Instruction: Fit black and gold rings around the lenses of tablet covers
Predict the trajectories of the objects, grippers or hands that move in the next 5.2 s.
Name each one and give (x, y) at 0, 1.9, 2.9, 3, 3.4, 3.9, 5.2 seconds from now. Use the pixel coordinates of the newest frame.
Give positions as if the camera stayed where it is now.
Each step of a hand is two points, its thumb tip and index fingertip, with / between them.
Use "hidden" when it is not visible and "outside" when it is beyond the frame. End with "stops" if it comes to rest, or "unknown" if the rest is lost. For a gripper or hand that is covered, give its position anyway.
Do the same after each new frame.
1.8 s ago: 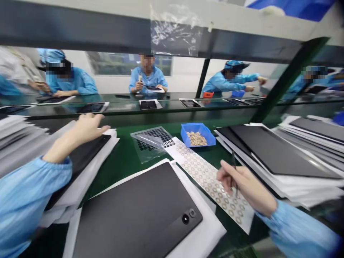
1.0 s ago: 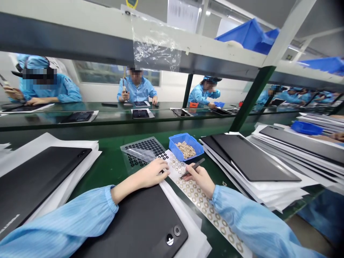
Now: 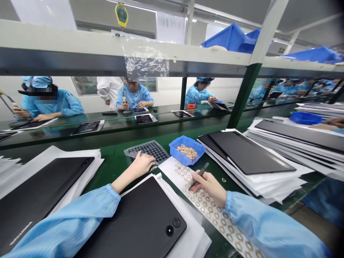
black tweezers: (199, 176) (180, 151) (182, 156) (181, 157) (181, 156) (199, 202) (202, 205)
white sheet of gold rings: (207, 204) (208, 202) (201, 198) (201, 198) (207, 204) (208, 198) (208, 198)
left hand: (154, 162)/(156, 162) (167, 171)/(164, 179) (168, 176)/(169, 177) (168, 175)/(169, 177) (168, 176)/(170, 177) (163, 213)/(171, 210) (162, 240)/(178, 232)
right hand: (190, 173)/(194, 181) (175, 153)/(175, 155) (175, 156)/(177, 159) (174, 156)/(176, 159) (175, 153)/(177, 158) (192, 198)/(193, 208) (191, 201)/(191, 213)

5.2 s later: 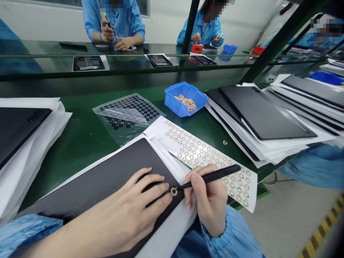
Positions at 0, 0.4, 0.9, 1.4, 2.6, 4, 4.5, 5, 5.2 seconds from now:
black tweezers: (210, 177) (219, 184) (222, 191) hidden (116, 122) (115, 118) (195, 179) (191, 195) (217, 193)
left hand: (156, 209)/(175, 199) (159, 205)/(177, 194) (158, 202)/(172, 190) (158, 202)/(170, 191) (106, 130)/(104, 138) (109, 129)/(113, 125) (143, 185)/(142, 193) (151, 194)/(148, 203) (152, 196)/(162, 196)
right hand: (196, 172)/(193, 183) (204, 179)/(198, 183) (201, 189)/(197, 188) unknown

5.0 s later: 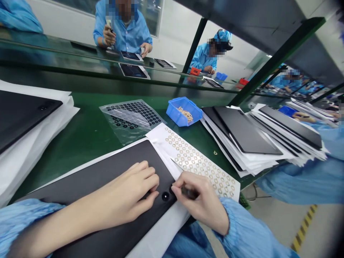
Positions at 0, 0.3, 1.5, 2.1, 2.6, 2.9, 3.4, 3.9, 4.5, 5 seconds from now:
black tweezers: (188, 192) (211, 188) (207, 186) (204, 184) (205, 183) (213, 180) (137, 115) (158, 121) (168, 134) (183, 134)
black tablet cover with white liner: (105, 199) (105, 199) (105, 199) (105, 199) (105, 199) (105, 199) (105, 199) (105, 199) (122, 202) (56, 166)
small black ring: (173, 190) (173, 189) (173, 189) (173, 188) (173, 189) (173, 189) (173, 189) (173, 189) (180, 193) hidden
left hand: (153, 189)/(150, 198) (154, 191)/(162, 192) (151, 200)/(170, 195) (150, 199)/(173, 194) (150, 199)/(172, 193) (155, 193)/(159, 195) (156, 198)/(155, 195) (148, 175)/(148, 173) (138, 142)/(131, 152) unknown
right hand: (176, 189)/(178, 198) (193, 180)/(184, 190) (180, 181)/(184, 188) (182, 180)/(184, 187) (182, 182)/(183, 186) (194, 179)/(193, 188) (125, 125)/(132, 129) (150, 126)/(155, 134) (158, 144)/(164, 151) (171, 139)/(178, 148)

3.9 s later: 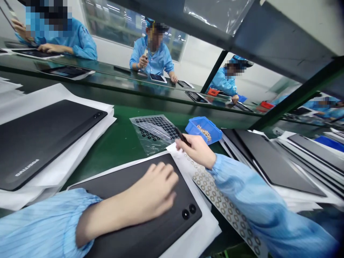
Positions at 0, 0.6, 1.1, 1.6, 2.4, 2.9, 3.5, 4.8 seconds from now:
black tweezers: (182, 138) (194, 151) (209, 154) (233, 162) (201, 145) (229, 200) (230, 205) (240, 215)
black tablet cover with white liner: (134, 208) (146, 208) (84, 166) (33, 131) stops
small black ring: (192, 209) (202, 214) hidden hidden hidden hidden hidden hidden
left hand: (170, 188)/(170, 186) (165, 155)/(155, 162) unknown
right hand: (175, 141)/(178, 149) (185, 160)/(188, 167) (198, 158)/(202, 167) (226, 147)/(219, 164) (195, 140)/(196, 145) (221, 196)/(218, 205) (220, 199)/(218, 208) (224, 210)/(222, 211)

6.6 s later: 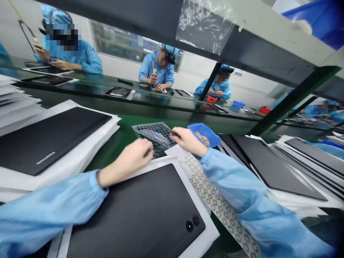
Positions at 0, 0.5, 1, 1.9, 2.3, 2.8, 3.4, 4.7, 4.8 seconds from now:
black tweezers: (175, 133) (146, 136) (145, 136) (144, 133) (144, 133) (148, 130) (207, 204) (237, 231) (238, 232)
left hand: (151, 153)/(150, 156) (141, 144)/(136, 143) (141, 142)/(141, 139) (138, 141)/(141, 140) (139, 142)/(141, 139) (140, 142)/(141, 139) (180, 218)/(189, 216) (173, 223)/(197, 222) (173, 225)/(195, 223)
right hand: (172, 135)/(173, 138) (144, 141)/(145, 141) (145, 142)/(144, 141) (145, 141)/(144, 140) (144, 139)/(144, 140) (146, 134)/(146, 137) (197, 216)/(200, 223) (213, 212)/(211, 220) (212, 212)/(211, 223)

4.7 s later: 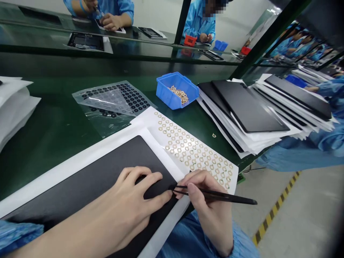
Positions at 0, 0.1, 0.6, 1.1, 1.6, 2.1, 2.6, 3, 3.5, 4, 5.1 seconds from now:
black tweezers: (215, 195) (216, 195) (215, 195) (215, 195) (216, 195) (213, 191) (205, 174) (228, 184) (116, 100) (124, 99) (179, 97)
black tablet cover with white liner: (97, 197) (97, 197) (97, 197) (97, 197) (97, 197) (97, 197) (97, 197) (97, 197) (97, 197) (97, 197) (119, 187)
small black ring: (173, 188) (173, 189) (173, 190) (173, 188) (173, 189) (173, 189) (173, 188) (172, 190) (172, 190) (172, 190) (194, 172)
left hand: (146, 205)/(173, 194) (146, 206)/(171, 194) (150, 206)/(171, 194) (150, 202)/(172, 194) (153, 206)/(172, 193) (154, 205)/(173, 193) (151, 203)/(173, 190) (153, 200)/(160, 191) (155, 207)/(153, 197) (152, 205)/(152, 198) (116, 141)/(106, 155)
right hand: (189, 181)/(186, 191) (188, 181)/(187, 192) (186, 182)/(187, 195) (187, 181)/(187, 193) (187, 181)/(188, 193) (185, 179)/(188, 193) (179, 180)/(181, 184) (204, 186)/(201, 192) (105, 107)/(114, 111) (112, 112)/(120, 117) (158, 114)/(168, 111)

